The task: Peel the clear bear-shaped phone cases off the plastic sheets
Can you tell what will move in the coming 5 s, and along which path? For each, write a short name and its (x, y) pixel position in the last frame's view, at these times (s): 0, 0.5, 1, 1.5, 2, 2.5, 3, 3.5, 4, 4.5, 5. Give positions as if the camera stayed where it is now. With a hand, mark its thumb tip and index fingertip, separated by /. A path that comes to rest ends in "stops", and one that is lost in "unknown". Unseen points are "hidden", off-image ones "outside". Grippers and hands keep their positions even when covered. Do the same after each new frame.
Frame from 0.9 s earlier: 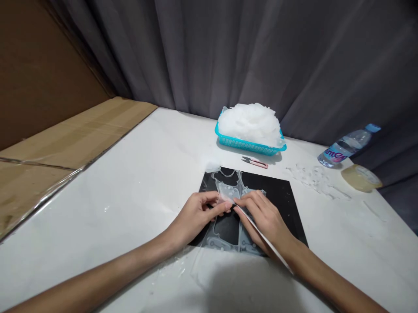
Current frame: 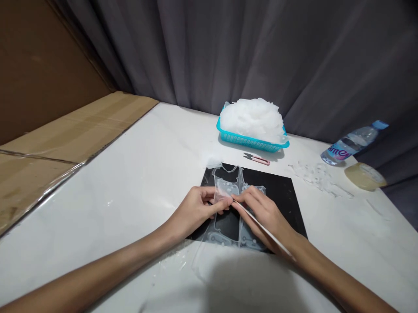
white craft knife: (264, 229) (261, 231) (287, 189) (281, 195) (272, 205) (263, 217) (255, 220) (270, 237) (295, 187) (282, 210) (296, 171)
translucent molded plastic sheet: (239, 213) (240, 213) (238, 215) (233, 213) (234, 216) (233, 217) (234, 218) (231, 217) (235, 217) (233, 220) (242, 211)
clear bear-shaped case: (226, 190) (227, 189) (242, 175) (232, 182) (226, 189) (228, 190) (231, 197) (230, 196) (258, 171) (248, 186) (267, 165)
clear bear-shaped case: (219, 239) (219, 239) (219, 239) (219, 239) (219, 239) (219, 239) (219, 239) (219, 239) (219, 239) (219, 239) (222, 225)
left hand: (234, 201)/(231, 207) (231, 204)/(231, 205) (225, 203)/(217, 207) (231, 192)/(209, 168) (234, 189)/(234, 189) (236, 187)/(232, 191) (232, 202)/(226, 199) (227, 199)/(214, 208) (210, 192)/(197, 198) (235, 182)/(237, 185) (230, 190)/(227, 198)
right hand: (236, 206)/(232, 202) (237, 205)/(231, 200) (260, 172)/(258, 177) (246, 188)/(243, 192) (244, 186)/(243, 187) (244, 192)/(241, 193) (232, 201)/(229, 189) (231, 204)/(239, 210) (269, 161)/(274, 175) (258, 180)/(254, 183) (272, 156)/(272, 164)

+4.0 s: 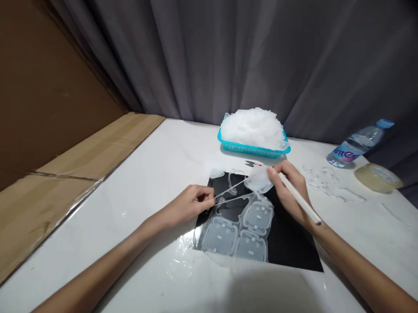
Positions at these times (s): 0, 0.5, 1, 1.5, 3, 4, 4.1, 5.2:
white craft knife: (296, 195) (283, 219) (298, 177) (283, 203) (273, 218) (285, 218) (284, 217) (266, 218)
translucent molded plastic sheet: (238, 226) (236, 229) (245, 220) (239, 221) (234, 219) (234, 217) (234, 217) (237, 219)
clear bear-shaped case: (259, 179) (249, 195) (269, 172) (239, 192) (195, 170) (212, 165) (210, 160) (214, 164)
left hand: (214, 201)/(202, 208) (237, 192)/(239, 194) (233, 200)/(231, 206) (246, 203)/(242, 184) (207, 162)/(204, 172) (215, 172)/(221, 165) (213, 171)/(214, 152) (236, 247)/(220, 214)
right hand: (269, 169)/(275, 182) (259, 189)/(254, 192) (273, 163)/(274, 172) (247, 184)/(251, 190) (242, 206)/(244, 213) (247, 203)/(248, 211) (247, 203)/(248, 211) (246, 204)/(252, 200)

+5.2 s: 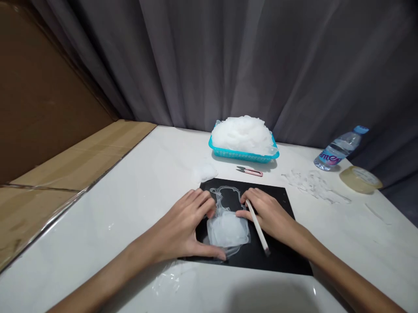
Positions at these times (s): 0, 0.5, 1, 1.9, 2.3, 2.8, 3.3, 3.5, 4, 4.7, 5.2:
white craft knife: (257, 225) (307, 217) (360, 217) (290, 212) (288, 212) (280, 218) (284, 211) (284, 214) (277, 219) (282, 224) (286, 210)
translucent molded plastic sheet: (228, 227) (231, 214) (247, 232) (237, 224) (237, 228) (228, 228) (233, 230) stops
clear bear-shaped case: hidden (241, 198) (261, 197) (243, 194) (247, 195) stops
clear bear-shaped case: hidden hidden (253, 238) (242, 222) stops
left hand: (225, 257)/(210, 223) (233, 220)/(230, 223) unknown
right hand: (237, 211)/(243, 207) (258, 179)/(261, 185) (287, 163)/(287, 171) (257, 191)/(242, 190) (258, 206)/(255, 208) (251, 217)/(252, 215) (255, 208)/(255, 207) (257, 210)/(256, 212) (252, 213)/(252, 215) (257, 214)/(255, 217) (268, 189)/(263, 190)

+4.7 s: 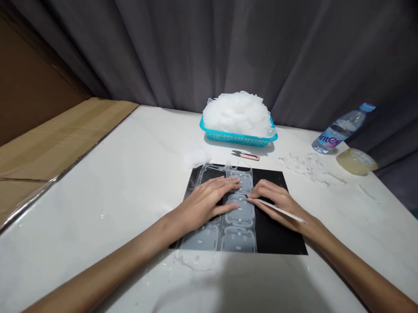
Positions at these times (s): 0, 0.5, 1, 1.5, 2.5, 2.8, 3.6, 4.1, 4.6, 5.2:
white craft knife: (277, 209) (282, 195) (296, 169) (266, 192) (260, 197) (261, 198) (265, 184) (264, 195) (273, 203) (279, 214)
clear bear-shaped case: (241, 181) (240, 179) (241, 162) (215, 169) (218, 180) (189, 154) (204, 194) (202, 168) (196, 155) (196, 155)
left hand: (238, 209)/(242, 186) (238, 204)/(236, 169) (241, 198)/(232, 160) (228, 169)/(232, 171) (232, 176)/(223, 179) (204, 155)/(199, 158) (220, 183)/(213, 198) (198, 154)/(203, 163) (221, 193)/(223, 176) (230, 218)/(227, 171)
right hand: (251, 200)/(249, 203) (264, 174)/(258, 175) (257, 165)/(252, 167) (241, 175)/(239, 178) (231, 182)/(234, 188) (235, 181)/(238, 189) (248, 171)/(249, 166) (251, 171)/(245, 170) (253, 176)/(236, 174) (247, 211)/(241, 210)

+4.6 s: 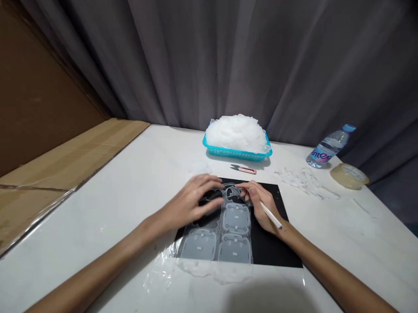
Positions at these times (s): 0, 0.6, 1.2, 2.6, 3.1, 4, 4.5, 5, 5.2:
white craft knife: (269, 214) (274, 224) (270, 231) (294, 178) (287, 185) (275, 183) (274, 183) (225, 162) (219, 173)
clear bear-shaped case: (236, 218) (236, 218) (234, 209) (263, 171) (235, 194) (236, 204) (236, 198) (205, 159) (196, 172)
clear bear-shaped case: (199, 245) (199, 245) (199, 245) (199, 245) (199, 245) (199, 245) (199, 245) (206, 236) (209, 233)
left hand: (221, 204)/(224, 188) (229, 228)/(228, 183) (237, 242)/(241, 205) (234, 246)/(231, 188) (237, 230)/(234, 187) (235, 212)/(237, 211) (223, 215)/(224, 200) (229, 261)/(231, 220) (232, 253)/(234, 210)
right hand: (250, 188)/(236, 187) (245, 221)/(240, 220) (243, 226)/(241, 229) (271, 167)/(266, 170) (253, 185)/(253, 192) (250, 188)/(251, 197) (248, 188)/(251, 199) (209, 155)/(207, 157) (201, 169)/(198, 165)

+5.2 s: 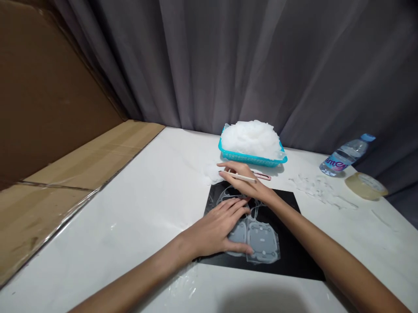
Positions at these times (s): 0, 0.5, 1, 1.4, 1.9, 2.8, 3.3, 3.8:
white craft knife: (238, 177) (290, 229) (273, 258) (270, 260) (276, 273) (276, 292) (269, 275) (277, 278)
translucent molded plastic sheet: (248, 228) (247, 222) (248, 217) (247, 218) (248, 218) (249, 212) stops
clear bear-shaped case: (236, 237) (235, 231) (237, 229) (233, 232) (233, 232) (237, 222) (238, 218) (241, 222)
left hand: (256, 258)/(252, 214) (243, 246)/(245, 207) (229, 236)/(235, 228) (228, 247)/(238, 231) (234, 245)/(238, 228) (236, 240)/(219, 251) (245, 231)/(244, 244) (244, 237)/(240, 250)
right hand: (221, 172)/(217, 167) (258, 217)/(259, 215) (244, 255)/(241, 250) (242, 258)/(240, 254) (243, 251)/(246, 257) (243, 244)/(237, 232) (245, 237)/(241, 232) (246, 244)/(241, 241)

